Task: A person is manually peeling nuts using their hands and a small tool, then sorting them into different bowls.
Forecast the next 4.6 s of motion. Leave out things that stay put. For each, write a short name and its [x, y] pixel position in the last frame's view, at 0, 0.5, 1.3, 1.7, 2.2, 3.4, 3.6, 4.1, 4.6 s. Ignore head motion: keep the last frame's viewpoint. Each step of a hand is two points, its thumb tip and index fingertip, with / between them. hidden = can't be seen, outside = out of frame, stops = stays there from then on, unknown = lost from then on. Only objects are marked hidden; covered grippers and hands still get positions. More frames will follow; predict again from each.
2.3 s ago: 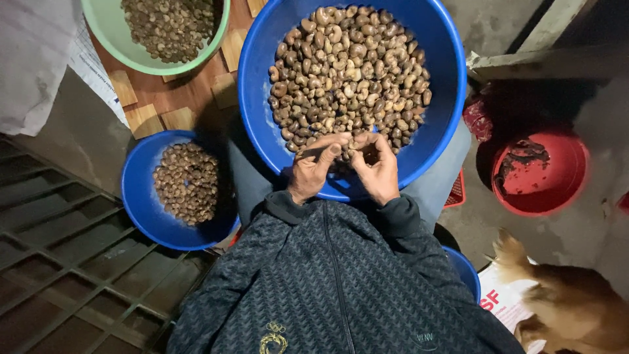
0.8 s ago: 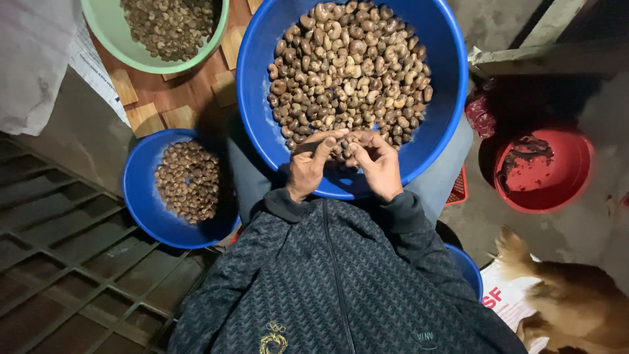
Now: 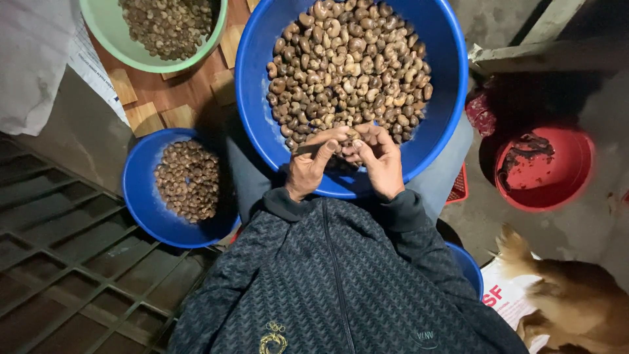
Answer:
small dark knife: [311, 149] [310, 150] [312, 148] [307, 140] [316, 137] [320, 151] [323, 149] [319, 148] [318, 149]
left hand: [336, 141]/[347, 138] [332, 140]/[344, 137] [335, 139]/[347, 136] [323, 131]/[337, 126] [335, 128]/[345, 125] [342, 147]/[353, 140] [351, 134]/[359, 149] [344, 138]/[352, 132] [341, 138]/[355, 132]
right hand: [359, 143]/[358, 128] [355, 147]/[356, 130] [359, 144]/[359, 130] [386, 92]/[374, 97] [354, 75]/[366, 64] [369, 143]/[370, 141] [366, 142]/[369, 139] [359, 140]/[357, 132] [360, 144]/[360, 136]

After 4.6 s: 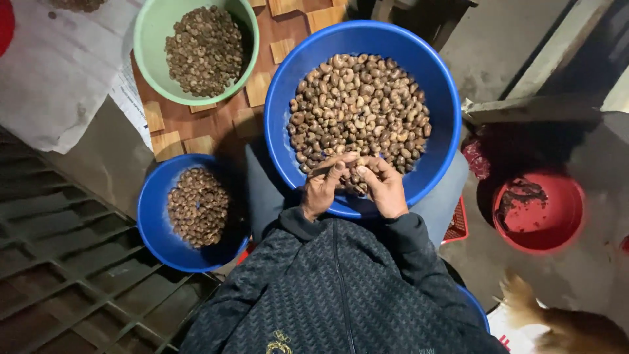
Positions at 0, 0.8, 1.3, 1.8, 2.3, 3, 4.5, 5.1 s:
small dark knife: [323, 171] [321, 172] [323, 172] [325, 173] [328, 175] [329, 176] [334, 179] [327, 174]
left hand: [343, 162]/[355, 158] [339, 164]/[352, 161] [342, 166]/[353, 161] [345, 166]/[353, 160] [348, 165]/[357, 159] [350, 167]/[358, 161] [352, 174]/[360, 170] [347, 168]/[356, 165]
right hand: [360, 171]/[360, 164] [358, 170]/[359, 157] [357, 172]/[359, 156] [366, 167]/[359, 157] [369, 162]/[358, 157] [370, 164]/[364, 162] [559, 326]/[528, 305] [397, 144]/[397, 123]

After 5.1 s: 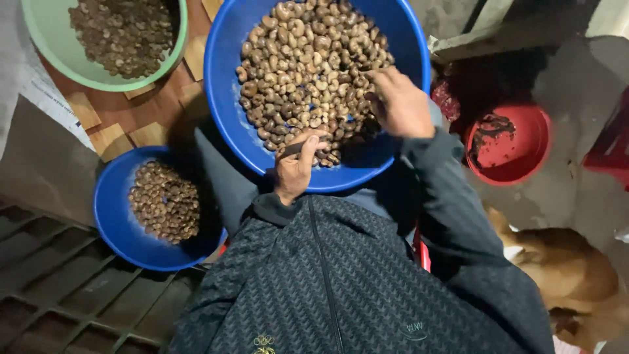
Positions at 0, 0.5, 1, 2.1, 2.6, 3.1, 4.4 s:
small dark knife: [297, 148] [291, 150] [281, 141] [294, 146] [293, 146] stops
left hand: [317, 137]/[327, 133] [306, 139]/[320, 131] [294, 129]/[305, 122] [313, 131]/[323, 123] [312, 134]/[323, 126] [316, 135]/[324, 128] [309, 133]/[320, 129]
right hand: [370, 100]/[367, 76] [362, 92]/[358, 75] [326, 129]/[325, 111] [330, 136]/[331, 118] [329, 141]/[330, 127] [330, 137]/[329, 125] [334, 136]/[328, 124]

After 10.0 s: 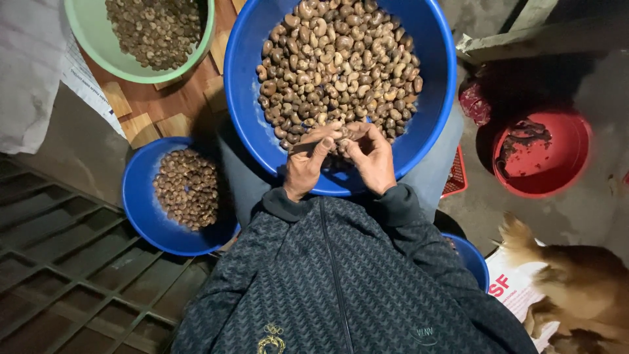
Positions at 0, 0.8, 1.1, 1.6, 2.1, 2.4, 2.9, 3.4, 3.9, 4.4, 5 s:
small dark knife: [307, 148] [308, 148] [306, 146] [299, 140] [301, 140] [301, 141] [294, 144] [302, 148] stops
brown cashew nut: hidden hidden hidden hidden hidden hidden [348, 114] [339, 138] stops
left hand: [331, 136]/[340, 133] [334, 138]/[342, 134] [329, 136]/[338, 131] [315, 129]/[327, 125] [319, 131]/[329, 127] [318, 133]/[328, 129] [310, 132]/[320, 120] [324, 136]/[334, 130] stops
right hand: [346, 143]/[350, 130] [344, 144]/[346, 136] [342, 144]/[346, 137] [363, 135]/[363, 121] [359, 98]/[360, 89] [353, 99]/[357, 87] [354, 113]/[352, 103] [346, 139]/[346, 126] [343, 143]/[347, 127] [341, 144]/[345, 130] [341, 143]/[343, 131]

